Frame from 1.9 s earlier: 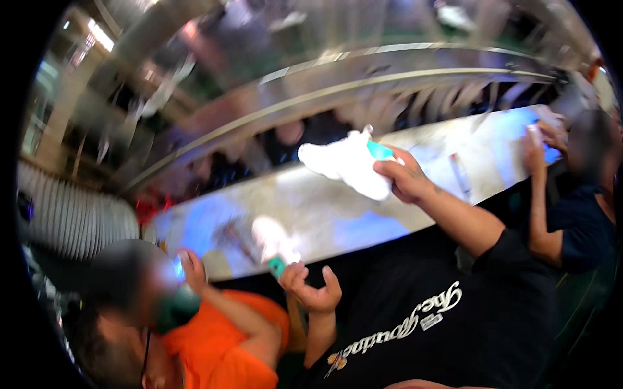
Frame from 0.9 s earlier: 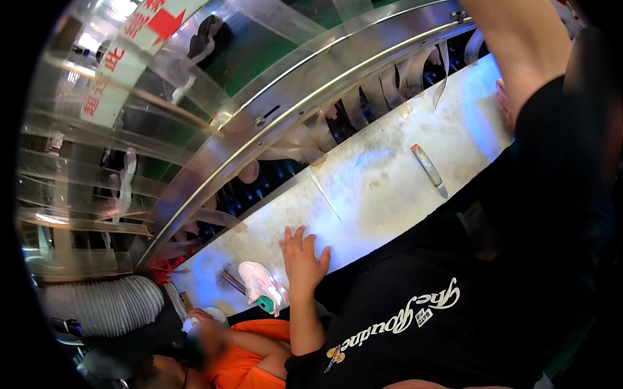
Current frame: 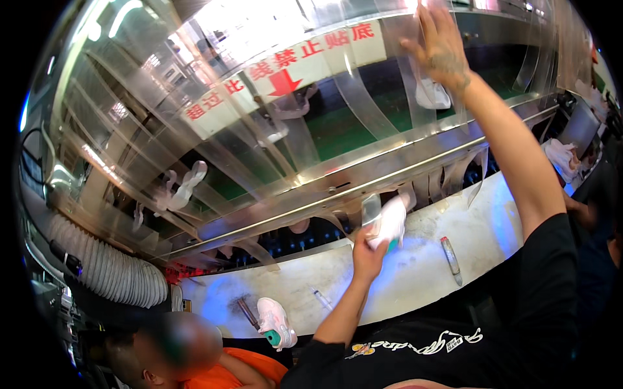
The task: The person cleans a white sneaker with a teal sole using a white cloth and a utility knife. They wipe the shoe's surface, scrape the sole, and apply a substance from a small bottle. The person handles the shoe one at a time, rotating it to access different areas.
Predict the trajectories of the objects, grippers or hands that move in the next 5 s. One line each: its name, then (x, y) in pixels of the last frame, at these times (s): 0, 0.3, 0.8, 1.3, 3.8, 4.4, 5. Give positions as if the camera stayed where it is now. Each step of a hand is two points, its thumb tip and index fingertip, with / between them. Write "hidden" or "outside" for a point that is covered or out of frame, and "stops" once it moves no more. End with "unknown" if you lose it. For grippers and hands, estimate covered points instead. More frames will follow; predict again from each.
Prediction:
white sneaker upper on a teal last: (389, 223) (328, 301) (357, 300) (363, 317) stops
white shoe sole: (274, 133) (274, 133) (344, 188) (394, 280) (385, 296) (380, 295) (378, 298)
left hand: (385, 241)/(372, 226) (320, 294)/(314, 283) (358, 274)/(351, 271) (311, 307)/(310, 299) (374, 291)/(375, 288) (369, 290)/(371, 285) (368, 289)/(368, 285)
right hand: (406, 37)/(418, 12) (294, 124)/(295, 104) (370, 225)/(366, 212) (397, 318)/(398, 312) (388, 291)/(389, 288) (384, 289)/(382, 287) (380, 287)/(378, 285)

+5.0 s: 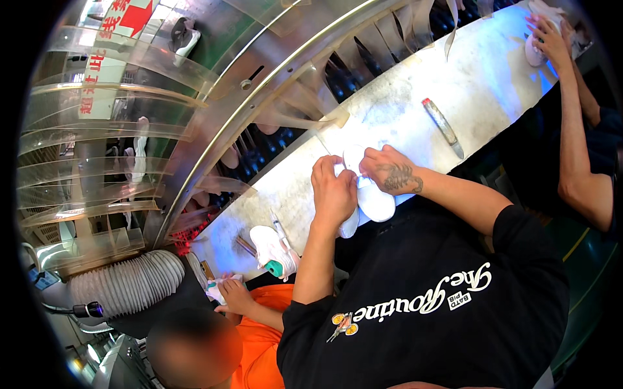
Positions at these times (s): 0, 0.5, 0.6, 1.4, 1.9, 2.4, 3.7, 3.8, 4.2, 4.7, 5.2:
left hand: (354, 181)/(353, 177) (356, 181)/(356, 176) (357, 180)/(356, 175) (359, 188)/(356, 178) (360, 189)/(358, 179) (355, 188)/(353, 176) (351, 177)/(346, 163) (351, 177)/(345, 164) (355, 177)/(347, 171) (354, 179)/(353, 173) (356, 180)/(355, 173)

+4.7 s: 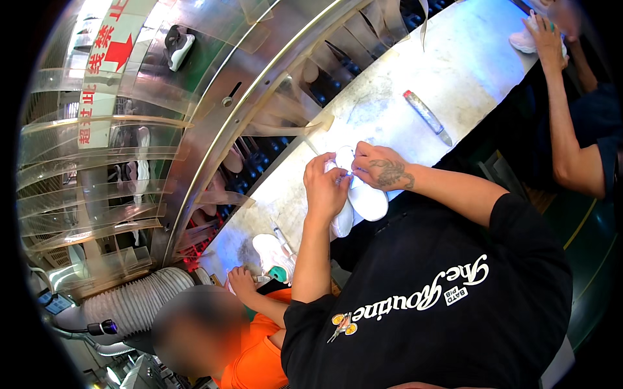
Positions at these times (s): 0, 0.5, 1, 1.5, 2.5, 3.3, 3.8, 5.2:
white sneaker upper on a teal last: (342, 218) (342, 218) (342, 218) (342, 218) (342, 218) (325, 217) (350, 230) (365, 230)
white shoe sole: (363, 188) (365, 189) (366, 192) (366, 190) (365, 189) (352, 247) (377, 250) (393, 242)
left hand: (347, 179)/(345, 174) (349, 181)/(347, 173) (349, 179)/(347, 177) (350, 183)/(351, 177) (350, 176)/(348, 174) (335, 235)/(318, 224) (365, 254)/(349, 239) (384, 251)/(367, 251)
right hand: (357, 174)/(358, 169) (362, 174)/(360, 172) (366, 173)/(362, 173) (360, 175)/(360, 172) (357, 172)/(358, 169) (357, 248)/(350, 238) (376, 247)/(376, 239) (386, 249)/(391, 236)

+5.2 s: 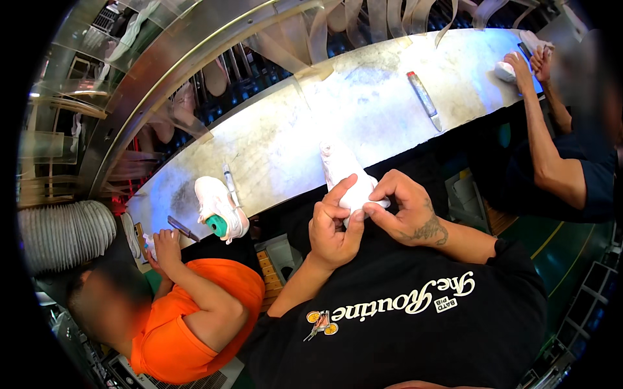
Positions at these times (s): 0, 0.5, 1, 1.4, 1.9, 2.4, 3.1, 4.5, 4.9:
white sneaker upper on a teal last: (347, 179) (349, 172) (354, 179) (357, 177) (358, 179) (359, 174) (365, 171) (390, 172) (384, 181)
white shoe sole: (375, 201) (360, 207) (369, 209) (370, 217) (373, 210) (379, 205) (388, 199) (404, 186) (396, 195)
left hand: (361, 213)/(341, 209) (372, 223)/(350, 201) (366, 216)/(346, 210) (377, 227)/(349, 217) (374, 217)/(348, 206) (381, 217)/(355, 211) (381, 207)/(359, 203) (397, 191)/(386, 154) (397, 201)/(377, 164)
right hand: (366, 208)/(375, 192) (372, 209)/(362, 181) (369, 222)/(363, 195) (378, 219)/(372, 193) (378, 220)/(372, 191) (388, 207)/(379, 183) (385, 204)/(390, 182) (400, 198)/(405, 153) (404, 206)/(398, 165)

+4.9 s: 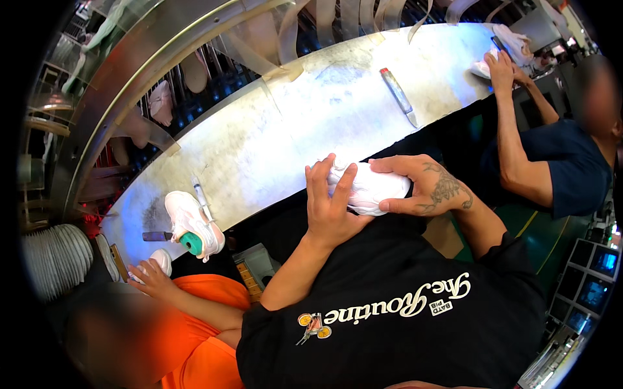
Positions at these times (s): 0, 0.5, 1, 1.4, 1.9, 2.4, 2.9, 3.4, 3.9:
white sneaker upper on a teal last: (362, 184) (327, 195) (321, 203) (321, 206) (314, 205) (306, 200) (294, 203) (281, 196) (275, 198)
white shoe sole: (375, 197) (339, 211) (333, 237) (335, 240) (322, 237) (312, 231) (301, 237) (286, 224) (284, 219)
left hand: (376, 203)/(353, 167) (344, 223)/(316, 183) (319, 251)/(312, 209) (342, 254)/(324, 214) (330, 249)/(311, 221) (319, 239)/(296, 212) (315, 249)/(280, 217) (286, 225)/(255, 206) (277, 226)/(246, 203)
right hand: (385, 208)/(375, 166) (354, 226)/(341, 183) (335, 250)/(337, 234) (342, 247)/(345, 238) (326, 248)/(326, 221) (320, 241)/(319, 221) (306, 243)/(308, 221) (296, 231)/(297, 208) (293, 228)/(295, 209)

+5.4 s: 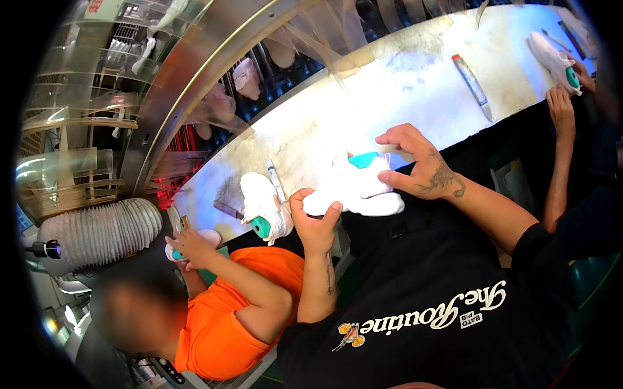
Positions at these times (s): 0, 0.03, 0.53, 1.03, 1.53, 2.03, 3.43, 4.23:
white sneaker upper on a teal last: (349, 183) (353, 182) (368, 137) (353, 133) (345, 142) (345, 138) (349, 136) (344, 141)
white shoe sole: (362, 205) (366, 206) (376, 185) (376, 181) (377, 191) (374, 188) (360, 166) (319, 148)
left hand: (339, 202)/(315, 188) (338, 200)/(319, 185) (374, 204)/(351, 173) (371, 213)/(372, 176) (380, 211)/(364, 175) (396, 210)/(364, 177) (362, 181)/(343, 152) (281, 156)/(301, 110)
right hand: (383, 180)/(378, 147) (385, 175)/(378, 139) (352, 130)/(353, 122) (332, 129)/(337, 118) (329, 147)/(332, 132) (328, 135)/(332, 121) (323, 113)/(330, 103) (347, 155)/(371, 122)

